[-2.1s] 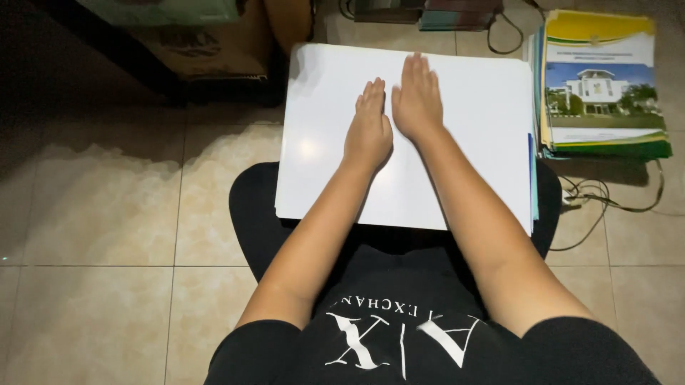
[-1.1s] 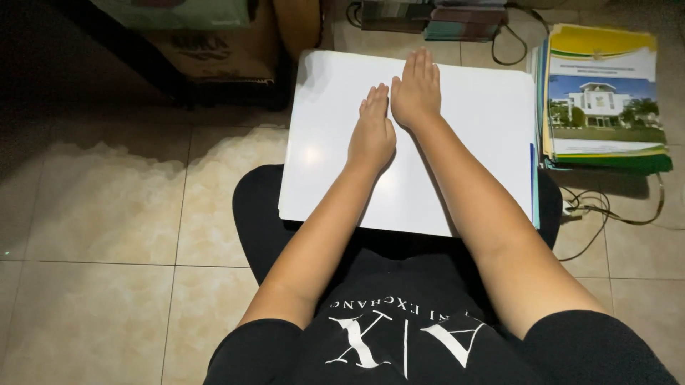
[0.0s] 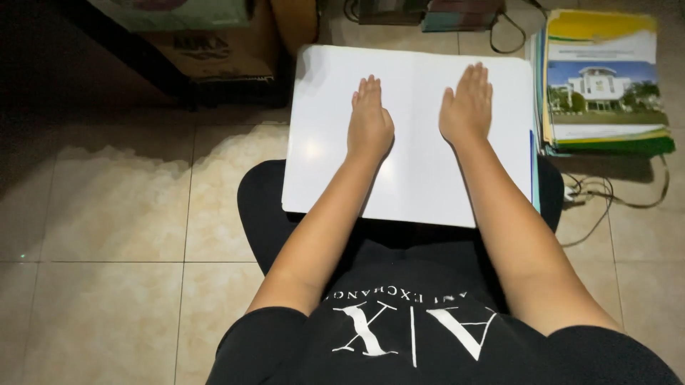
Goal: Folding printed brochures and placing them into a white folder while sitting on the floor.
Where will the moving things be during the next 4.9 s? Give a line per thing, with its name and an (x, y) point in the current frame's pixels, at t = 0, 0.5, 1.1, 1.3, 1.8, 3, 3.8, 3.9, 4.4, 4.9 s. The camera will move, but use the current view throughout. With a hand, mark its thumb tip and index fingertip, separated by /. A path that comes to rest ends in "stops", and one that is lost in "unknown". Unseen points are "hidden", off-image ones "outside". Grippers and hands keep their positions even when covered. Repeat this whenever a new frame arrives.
yellow-green printed folder with white inside: (605, 81) (605, 81) (605, 81) (605, 81) (605, 81) (596, 69) (552, 90) (511, 132) (485, 141) (467, 134)
left hand: (374, 108)/(376, 82) (423, 170)/(420, 141) (415, 94)/(406, 66) (409, 133)/(409, 107) (388, 117)/(381, 88) (401, 119)/(404, 100) (399, 121)/(405, 100) (400, 122)/(404, 103) (397, 121)/(401, 100) (415, 138)/(410, 105)
right hand: (450, 90)/(471, 70) (454, 117)/(473, 99) (455, 117)/(476, 97) (453, 113)/(470, 93) (395, 131)/(396, 100) (541, 114)/(556, 107) (549, 124)/(558, 129) (544, 149)/(541, 139) (547, 182)/(555, 158) (530, 181)/(534, 158)

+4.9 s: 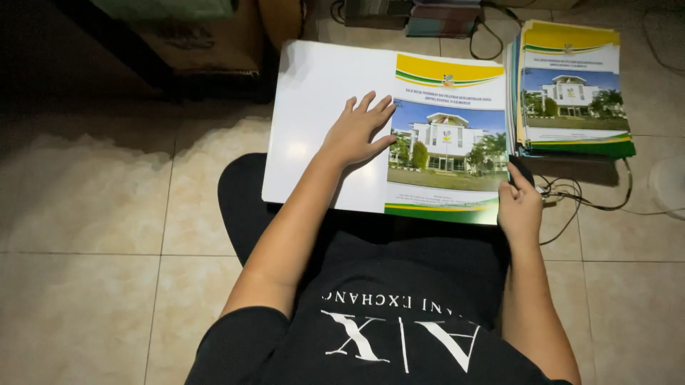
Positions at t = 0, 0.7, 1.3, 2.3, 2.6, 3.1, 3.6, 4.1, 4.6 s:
yellow-green printed folder with white inside: (445, 137) (442, 129) (380, 126) (382, 124) stops
left hand: (396, 139)/(393, 106) (397, 134)/(398, 108) (271, 86)/(270, 45) (366, 98)/(372, 79) (367, 101)/(374, 80) (367, 101)/(372, 77) (365, 102)/(371, 78) stops
right hand: (504, 187)/(509, 165) (508, 141)/(483, 126) (387, 164)/(393, 131) (384, 133)/(390, 103) (388, 118)/(395, 88) (384, 148)/(394, 118) (387, 91)/(397, 64) (375, 190)/(386, 160) (379, 76)/(395, 54)

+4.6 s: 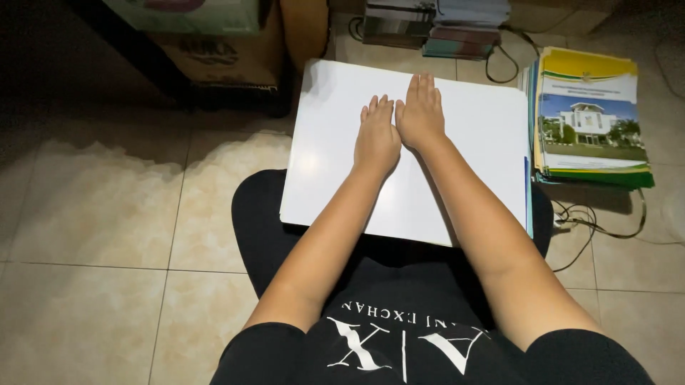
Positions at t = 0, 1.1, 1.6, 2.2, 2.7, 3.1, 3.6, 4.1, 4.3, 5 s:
left hand: (384, 122)/(390, 104) (391, 113)/(388, 99) (382, 119)/(389, 99) (382, 120)/(378, 98) (414, 168)/(412, 140) (417, 99)/(408, 70) (383, 120)/(374, 92) (383, 125)/(381, 96) (378, 116)/(377, 87) (382, 128)/(384, 107)
right hand: (400, 100)/(417, 79) (400, 111)/(419, 88) (400, 158)/(411, 130) (455, 151)/(472, 132) (447, 150)/(462, 131) (448, 151)/(466, 126) (403, 180)/(409, 148) (408, 128)/(414, 101) (399, 186)/(405, 155) (446, 112)/(464, 94)

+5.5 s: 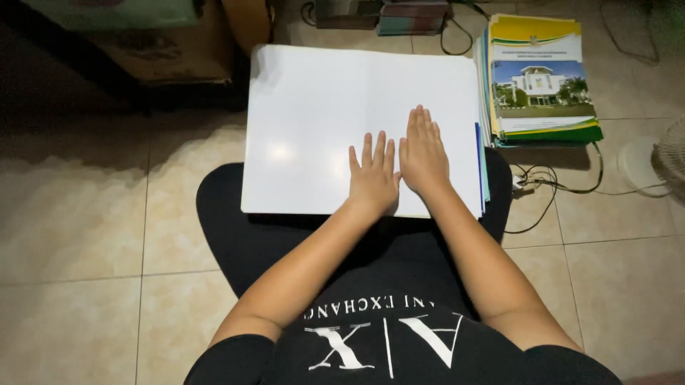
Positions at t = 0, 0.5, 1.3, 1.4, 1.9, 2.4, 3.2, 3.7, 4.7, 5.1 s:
yellow-green printed folder with white inside: (542, 80) (542, 80) (551, 66) (547, 82) (448, 142) (434, 137) (433, 135) (417, 113) (373, 131) (372, 129)
left hand: (399, 171)/(391, 144) (374, 104)/(368, 74) (363, 104)/(363, 71) (365, 99)/(368, 69) (389, 150)/(383, 123) (387, 151)/(378, 116) (380, 157)/(379, 114) (363, 114)/(370, 98) (365, 118)/(364, 94) (356, 108)/(363, 89)
right hand: (405, 139)/(414, 113) (520, 142)/(519, 130) (565, 99)/(559, 95) (564, 104)/(559, 93) (519, 176)/(536, 163) (500, 186)/(500, 168) (514, 163)/(497, 158) (423, 151)/(416, 137) (376, 113)/(375, 84) (371, 154)/(377, 124)

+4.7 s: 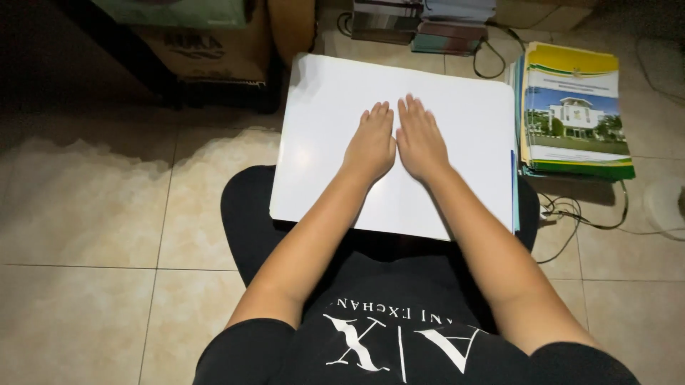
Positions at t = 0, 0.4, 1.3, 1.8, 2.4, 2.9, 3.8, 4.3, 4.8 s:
left hand: (389, 134)/(390, 111) (382, 124)/(390, 106) (374, 123)/(382, 99) (379, 130)/(383, 113) (369, 130)/(374, 107) (375, 127)/(369, 106) (405, 118)/(399, 88) (374, 134)/(376, 102) (374, 131)/(372, 105)
right hand: (401, 130)/(401, 102) (392, 170)/(401, 142) (389, 187)/(400, 157) (391, 110)/(405, 86) (383, 136)/(393, 110) (440, 167)/(454, 147) (433, 165)/(451, 140) (394, 188)/(401, 155) (396, 132)/(404, 105)

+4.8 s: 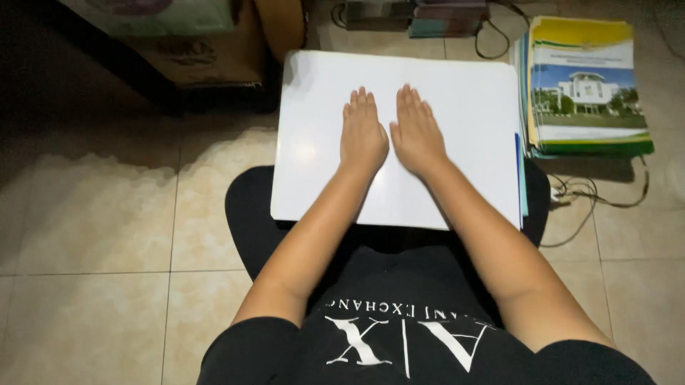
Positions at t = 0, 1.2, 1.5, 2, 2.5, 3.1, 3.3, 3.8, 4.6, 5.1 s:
left hand: (372, 123)/(368, 96) (364, 120)/(364, 91) (360, 121)/(357, 91) (393, 137)/(386, 111) (404, 93)/(398, 68) (369, 113)/(368, 82) (366, 117)/(367, 91) (373, 116)/(369, 92) (408, 118)/(406, 94) (405, 114)/(404, 93)
right hand: (394, 123)/(402, 94) (385, 188)/(394, 155) (383, 86)/(400, 62) (448, 121)/(473, 105) (447, 122)/(467, 103) (411, 150)/(420, 122) (391, 152)/(395, 122) (393, 118)/(402, 86) (551, 149)/(554, 139) (532, 145)/(545, 139)

